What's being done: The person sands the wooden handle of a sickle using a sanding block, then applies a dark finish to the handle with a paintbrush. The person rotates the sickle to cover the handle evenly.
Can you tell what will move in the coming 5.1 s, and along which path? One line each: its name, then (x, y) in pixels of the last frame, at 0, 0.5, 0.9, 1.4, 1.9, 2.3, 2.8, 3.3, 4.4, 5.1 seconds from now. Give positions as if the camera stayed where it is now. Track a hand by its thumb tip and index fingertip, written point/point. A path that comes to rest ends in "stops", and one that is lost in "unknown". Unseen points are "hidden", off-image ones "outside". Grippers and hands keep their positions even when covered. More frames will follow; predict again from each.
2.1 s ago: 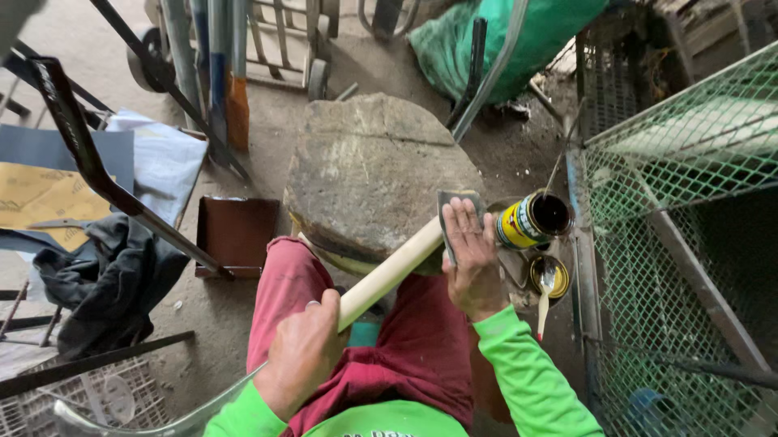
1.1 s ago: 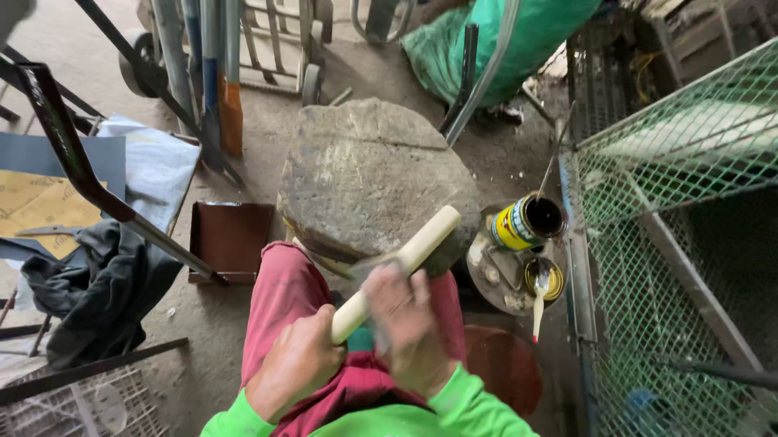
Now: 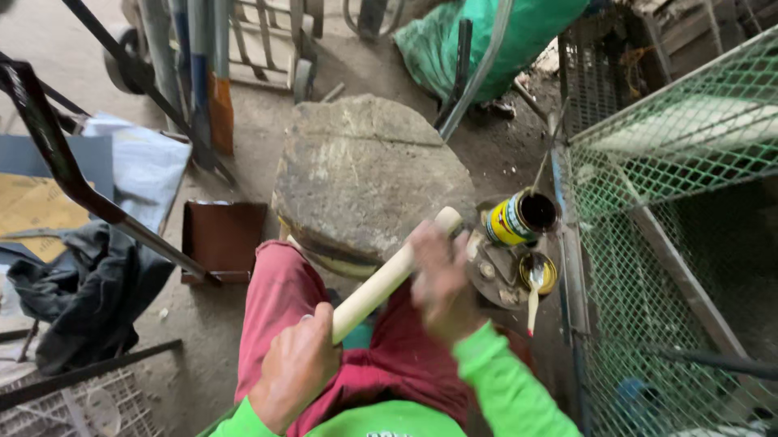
sickle with wooden handle: (344, 319) (345, 316) (345, 319) (344, 320) (333, 301) (335, 302) (334, 303) (296, 310) (271, 363) (294, 345)
dark gray sandpaper pad: (434, 257) (451, 219) (442, 240) (411, 256) (378, 274) (414, 250) (391, 272) (465, 197) (430, 278) (465, 259)
left hand: (332, 337)/(322, 327) (331, 337)/(323, 325) (331, 336)/(323, 326) (327, 344)/(319, 331) (312, 320)/(309, 308) (313, 316)/(309, 308) (312, 320)/(310, 309) (295, 326)/(283, 315) (271, 369)/(266, 352) (300, 355)/(290, 338)
right hand: (424, 278)/(416, 238) (437, 258)/(435, 213) (430, 267)/(426, 223) (466, 240)/(460, 201) (377, 301)/(369, 251) (409, 270)/(405, 222) (391, 284)/(379, 238) (458, 230)/(463, 185) (436, 306)/(425, 250) (482, 281)/(463, 235)

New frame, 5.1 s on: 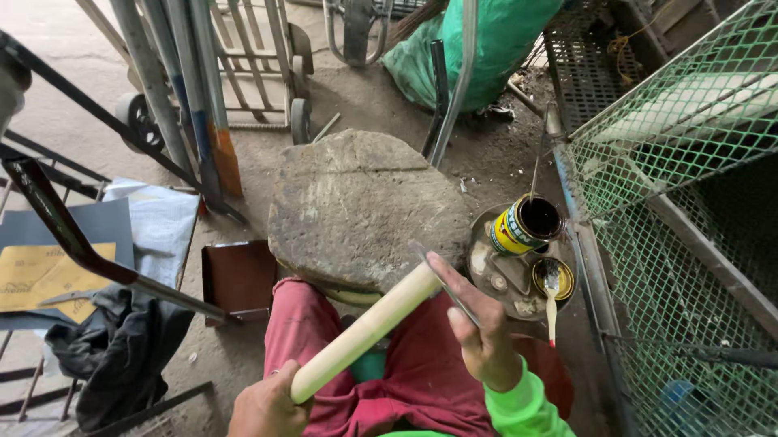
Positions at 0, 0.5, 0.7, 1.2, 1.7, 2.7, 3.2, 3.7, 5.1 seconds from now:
sickle with wooden handle: (306, 381) (294, 356) (307, 355) (327, 353) (370, 333) (357, 256) (435, 193) (449, 170) (516, 319)
dark gray sandpaper pad: (447, 288) (437, 287) (474, 268) (426, 251) (429, 287) (404, 242) stops
left hand: (313, 391)/(301, 374) (296, 371)/(285, 354) (304, 368)/(292, 357) (319, 367)/(312, 354) (357, 349)/(349, 339) (391, 291)/(382, 250) (509, 213)/(501, 198) (504, 111)/(490, 148) (309, 164)/(310, 158)
right hand: (470, 306)/(449, 261) (454, 312)/(445, 276) (480, 299)/(477, 256) (417, 306)/(401, 268) (461, 273)/(459, 245) (437, 296)/(415, 241) (486, 266)/(484, 156) (500, 236)/(506, 128) (496, 332)/(504, 298)

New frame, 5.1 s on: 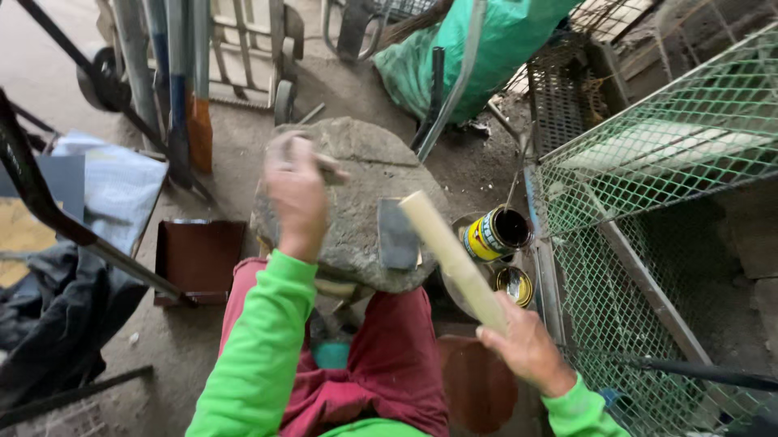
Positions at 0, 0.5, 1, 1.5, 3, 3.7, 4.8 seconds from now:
sickle with wooden handle: (492, 316) (493, 308) (472, 291) (448, 280) (435, 298) (451, 324) (449, 323)
dark gray sandpaper pad: (397, 234) (399, 235) (393, 213) (360, 214) (363, 229) (354, 251) (351, 238)
left hand: (307, 145)/(307, 139) (403, 241)/(385, 196) (376, 211)/(371, 214) (326, 188)/(384, 179) (373, 205)/(374, 209) (368, 219)/(371, 221) (372, 208)/(368, 215)
right hand: (474, 327)/(482, 296) (477, 320)/(487, 299) (455, 302)/(464, 272) (432, 292)/(439, 265) (429, 305)/(436, 278) (440, 347)/(441, 332) (443, 326)/(447, 294)

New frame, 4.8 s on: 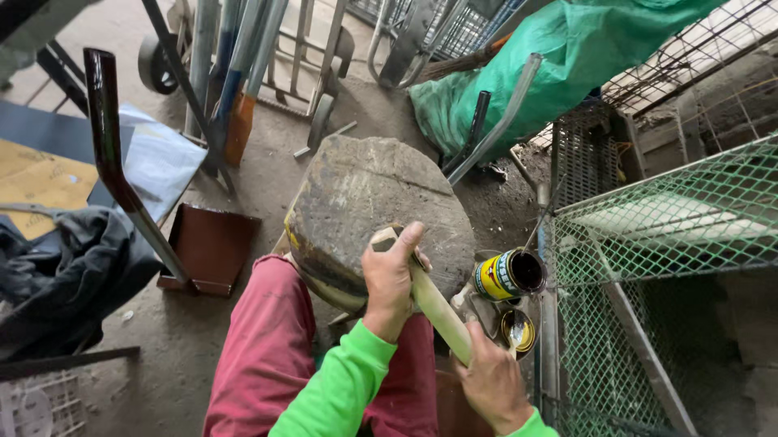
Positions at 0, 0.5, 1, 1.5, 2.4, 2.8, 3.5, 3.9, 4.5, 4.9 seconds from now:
sickle with wooden handle: (462, 347) (470, 359) (463, 326) (461, 336) (459, 330) (461, 332) (457, 330) (457, 334) (451, 344) (449, 348)
dark gray sandpaper pad: (404, 246) (427, 268) (440, 274) (429, 280) (425, 257) (442, 276) (427, 262) (428, 269) (416, 243) (404, 233)
left hand: (416, 222)/(409, 228) (433, 252)/(429, 251) (452, 248)/(446, 260) (441, 264)/(441, 264) (435, 223)/(429, 236) (468, 268)/(462, 272) (449, 241)/(441, 253) (455, 248)/(447, 259) (435, 218)/(425, 231) (427, 214)/(419, 226)
right hand: (455, 349)/(465, 318) (476, 379)/(452, 371) (455, 344)/(470, 310) (453, 347)/(440, 331) (450, 329)/(468, 292) (447, 349)/(444, 328) (445, 338)/(463, 311) (443, 339)/(465, 309) (436, 342)/(459, 315) (437, 346)/(461, 319)

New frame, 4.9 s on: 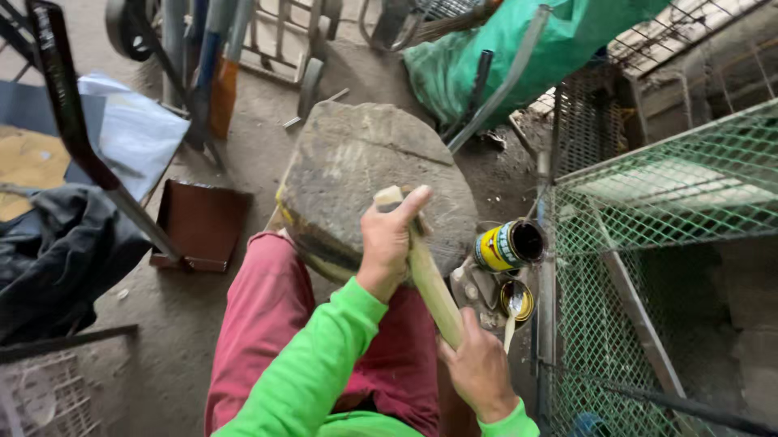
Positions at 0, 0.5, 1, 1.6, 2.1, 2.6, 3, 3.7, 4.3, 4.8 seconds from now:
sickle with wooden handle: (452, 331) (457, 323) (458, 306) (398, 255) (358, 236) (366, 226) (377, 214) stops
dark gray sandpaper pad: (407, 216) (426, 226) (443, 263) (294, 280) (302, 306) (371, 309) (385, 300) (406, 319) (446, 325) (430, 341)
left hand: (431, 196)/(422, 208) (442, 200)/(432, 213) (453, 229)/(442, 241) (281, 260)/(283, 250) (279, 299)/(286, 287) (394, 331)/(375, 298) (378, 295)/(373, 279) (404, 323)/(373, 265) (416, 318)/(410, 302) (403, 325)/(395, 309)
right hand: (440, 330)/(464, 302) (439, 328)/(459, 306) (447, 320)/(465, 285) (408, 267)/(399, 239) (372, 228)/(361, 211) (390, 228)/(361, 191) (410, 329)/(397, 274) (428, 314)/(408, 296) (459, 360)/(430, 326) (460, 355)/(423, 323)

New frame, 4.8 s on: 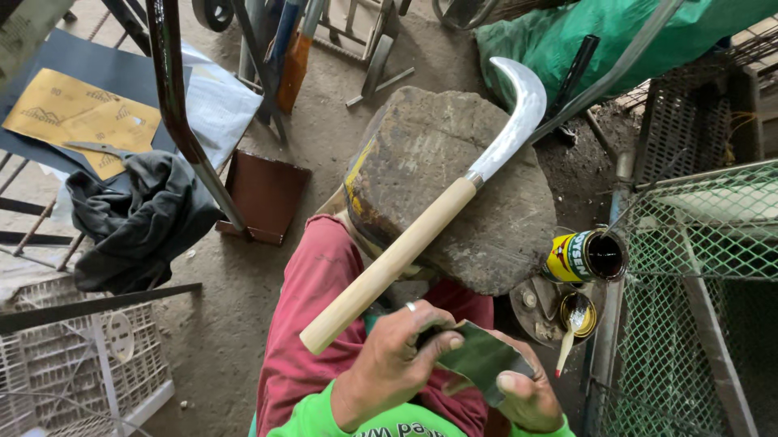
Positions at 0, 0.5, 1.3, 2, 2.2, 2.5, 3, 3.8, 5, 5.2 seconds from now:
sickle with wooden handle: (429, 222) (429, 219) (428, 218) (424, 209) (429, 212) (428, 213) (422, 205) (417, 197) (426, 200) (424, 207)
dark gray sandpaper pad: (481, 358) (462, 221) (427, 243) (415, 249) (401, 259) (375, 268) (432, 193) (371, 267) (386, 256) (438, 215)
left hand: (459, 341)/(451, 324) (369, 285)/(366, 267) (371, 328)/(373, 268) (368, 326)/(373, 281) (367, 335)/(377, 287) (366, 333)/(382, 281) (364, 335)/(375, 301) (356, 314)/(345, 276) (387, 324)/(388, 289) (390, 328)/(393, 291)
right hand: (509, 375)/(470, 334) (470, 251)/(470, 203) (426, 266)/(420, 217) (419, 264)/(411, 220) (409, 275)/(390, 237) (391, 299)/(369, 264) (431, 232)/(419, 179) (383, 269)/(365, 225) (407, 288)/(384, 256) (440, 247)/(433, 198)

